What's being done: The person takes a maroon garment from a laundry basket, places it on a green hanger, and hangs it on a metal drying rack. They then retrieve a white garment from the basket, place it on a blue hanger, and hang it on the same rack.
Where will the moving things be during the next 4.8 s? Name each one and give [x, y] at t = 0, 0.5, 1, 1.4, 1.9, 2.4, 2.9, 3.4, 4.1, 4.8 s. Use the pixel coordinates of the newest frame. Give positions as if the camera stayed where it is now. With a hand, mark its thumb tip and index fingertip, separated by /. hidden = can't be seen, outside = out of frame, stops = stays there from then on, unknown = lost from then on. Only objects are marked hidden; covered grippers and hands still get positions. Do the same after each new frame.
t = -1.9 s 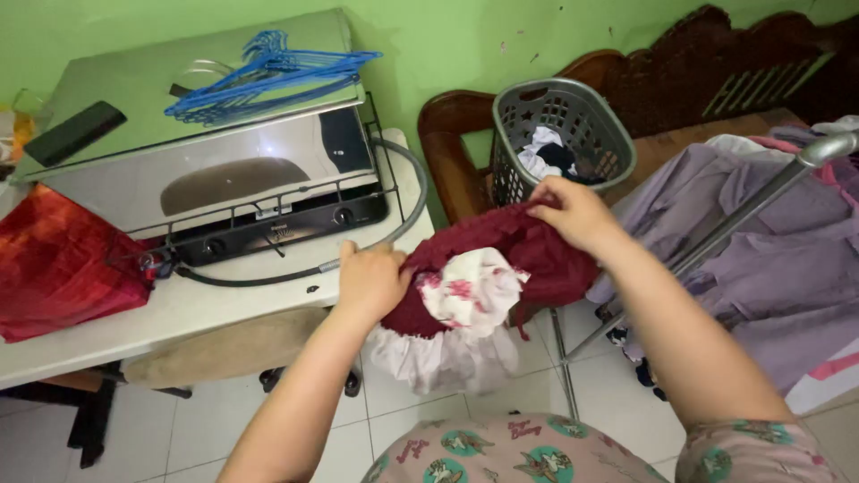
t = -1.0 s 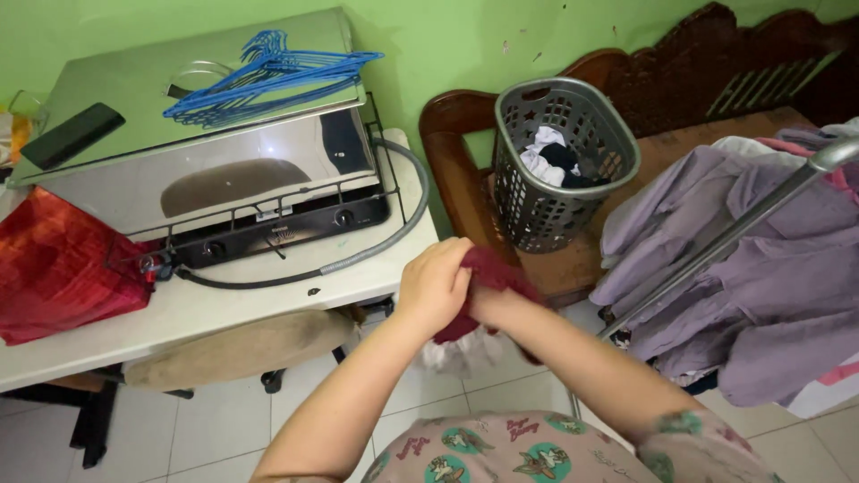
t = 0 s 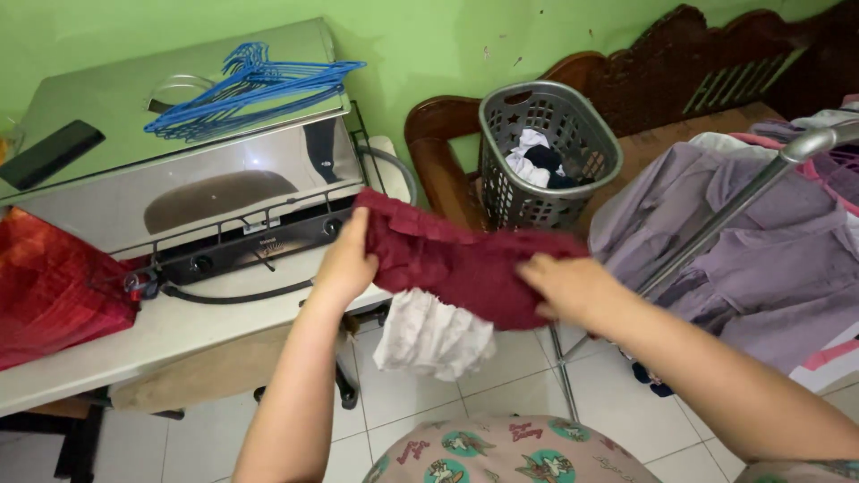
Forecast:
maroon and white dress: [454, 279] [472, 289] [497, 312] [510, 299] [506, 301] [545, 118] [509, 343] [521, 295] [681, 377] outside
left hand: [373, 260]/[363, 207] [392, 258]/[414, 241] [392, 249]/[390, 268] [404, 265]/[405, 282] [366, 265]/[372, 275] [340, 45]/[358, 34] [406, 356]/[399, 351] [385, 205]/[386, 197] [662, 319]/[672, 258] outside
right hand: [545, 309]/[526, 270] [584, 237]/[587, 233] [583, 296]/[587, 285] [617, 249]/[619, 240] [671, 244]/[661, 233] [833, 100]/[846, 23] [618, 354]/[600, 349] [700, 262]/[691, 228] [741, 382]/[715, 353] outside

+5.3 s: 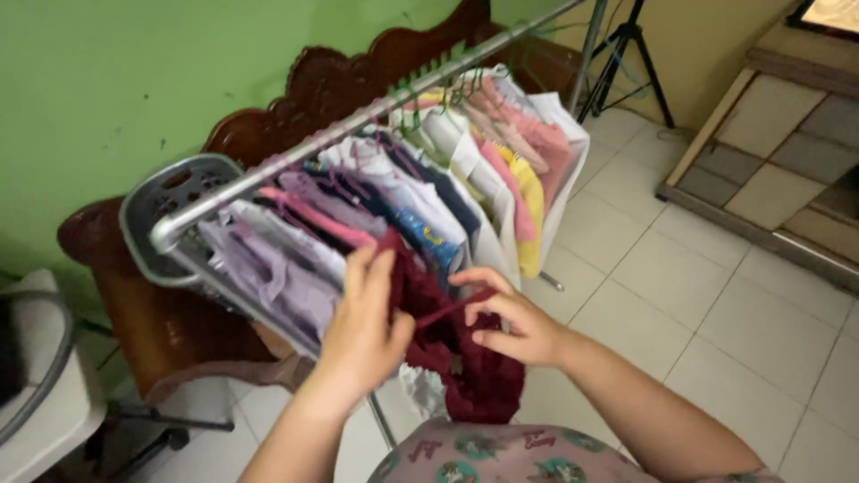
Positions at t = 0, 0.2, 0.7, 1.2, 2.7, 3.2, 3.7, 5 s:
maroon and white dress: [450, 342] [473, 324] [530, 242] [557, 198] [637, 204] [600, 205] [592, 199] [514, 233]
green wire hanger: hidden [548, 52] [548, 52] [541, 43] [609, 155] [586, 135] [550, 141] [406, 168]
left hand: [398, 318]/[391, 251] [450, 288]/[453, 227] [490, 198]/[458, 152] [525, 204]/[496, 155] [613, 170]/[611, 144] [546, 161]/[539, 165] [528, 146]/[520, 148] [375, 207]/[377, 194]
right hand: [471, 339]/[462, 325] [469, 292]/[456, 289] [613, 228]/[594, 223] [566, 70]/[574, 54] [587, 162]/[600, 188] [599, 144]/[599, 118] [561, 205]/[545, 195] [581, 226]/[573, 211]

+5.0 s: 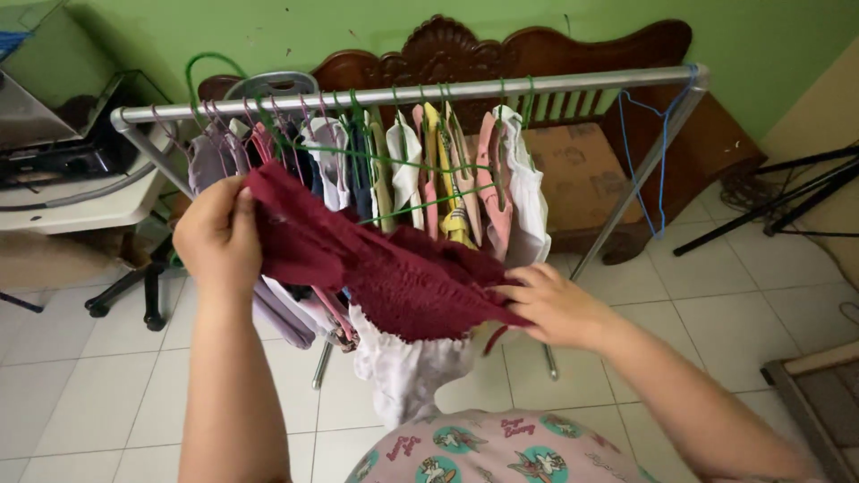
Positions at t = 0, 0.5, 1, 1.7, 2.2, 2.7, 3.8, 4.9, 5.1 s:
maroon and white dress: [396, 288] [389, 304] [420, 299] [447, 311] [427, 286] [429, 286] [434, 283] [445, 286] [468, 302]
green wire hanger: [329, 174] [292, 187] [363, 220] [413, 221] [377, 198] [383, 206] [381, 201] [414, 197] [442, 214]
left hand: [246, 193]/[253, 184] [220, 209]/[225, 199] [274, 216]/[275, 210] [357, 235]/[357, 224] [305, 227]/[314, 219] [326, 230]/[329, 224] [319, 235]/[326, 229] [352, 226]/[353, 226] [390, 234]/[388, 235]
right hand: [506, 327]/[516, 308] [544, 391]/[535, 337] [558, 297]/[544, 280] [506, 270]/[494, 231] [532, 251]/[530, 257] [530, 228]/[524, 217] [541, 233]/[536, 232] [526, 228]/[529, 226] [579, 230]/[577, 248]

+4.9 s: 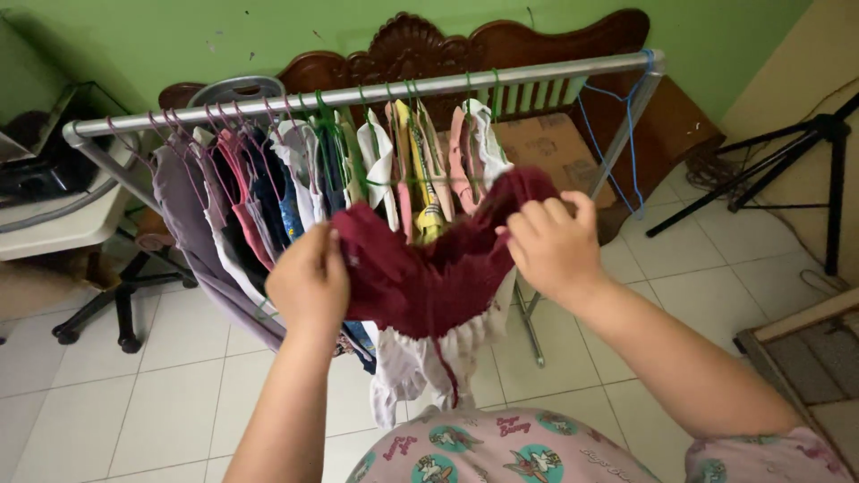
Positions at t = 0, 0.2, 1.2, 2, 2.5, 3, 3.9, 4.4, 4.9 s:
maroon and white dress: [432, 288] [456, 303] [472, 284] [469, 265] [487, 299] [688, 351] [569, 207] [577, 193] [606, 226]
green wire hanger: [396, 201] [425, 216] [455, 196] [564, 157] [519, 206] [796, 231] [589, 129] [594, 126] [614, 142]
left hand: [335, 233]/[335, 234] [374, 239]/[371, 240] [377, 214]/[376, 207] [317, 218]/[330, 217] [395, 215]/[392, 213] [512, 237]/[519, 209] [492, 228]/[493, 230] [578, 235]/[588, 209] [581, 230]/[554, 210]
right hand: [509, 226]/[512, 224] [562, 226]/[561, 245] [564, 200]/[563, 196] [655, 207]/[650, 204] [619, 237]/[623, 232] outside [632, 167]/[638, 178] [639, 169]/[640, 162] [631, 261]/[634, 249]

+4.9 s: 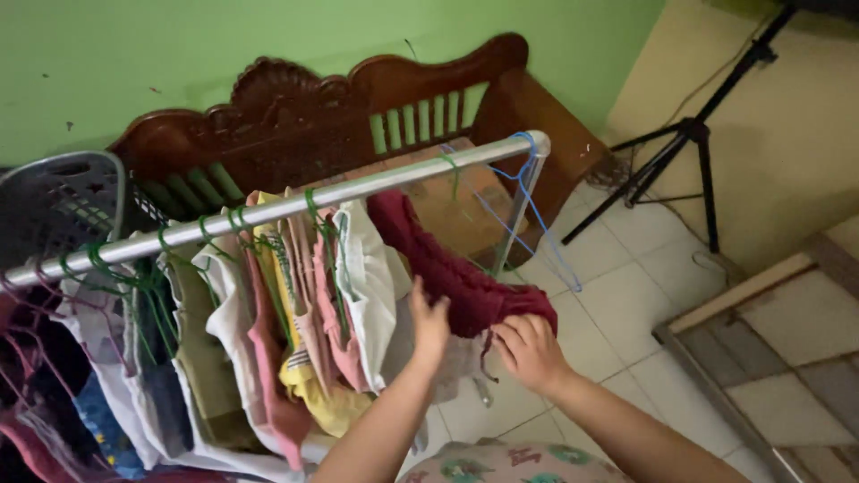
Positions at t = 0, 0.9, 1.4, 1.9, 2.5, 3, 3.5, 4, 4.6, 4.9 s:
maroon and white dress: [467, 295] [449, 285] [445, 289] [460, 302] [454, 294] [454, 287] [449, 312] [458, 313] [462, 299] [455, 300]
left hand: [445, 297]/[417, 275] [409, 265]/[416, 278] [431, 289]/[434, 289] [434, 294]/[440, 298] [444, 308]/[446, 304] [439, 302]/[445, 291] [437, 306]/[439, 285] [432, 304]/[435, 289] [439, 304]/[441, 293] [438, 304]/[422, 290]
right hand: [492, 339]/[493, 325] [471, 301]/[478, 287] [441, 286]/[434, 288] [440, 326]/[446, 318] [445, 304]/[452, 289] [454, 303]/[461, 303] [435, 277]/[451, 267] [617, 377]/[602, 380] [452, 331]/[461, 315] [462, 327]/[463, 327]

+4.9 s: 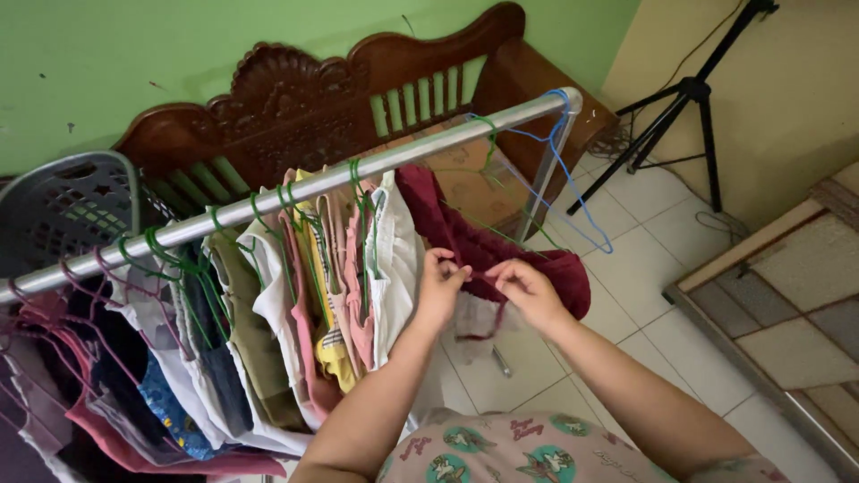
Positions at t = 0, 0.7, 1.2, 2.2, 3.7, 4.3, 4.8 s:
maroon and white dress: [486, 262] [492, 272] [493, 273] [484, 253] [474, 250] [471, 247] [466, 246]
left hand: [467, 268]/[451, 256] [467, 259]/[467, 258] [483, 276]/[488, 263] [477, 280]/[475, 261] [465, 271]/[453, 271] stops
right hand: [496, 286]/[497, 286] [517, 238]/[501, 250] [505, 252]/[494, 244] [483, 273]/[482, 265] [474, 268]/[464, 264] [470, 274]/[456, 266] [467, 276]/[462, 273]

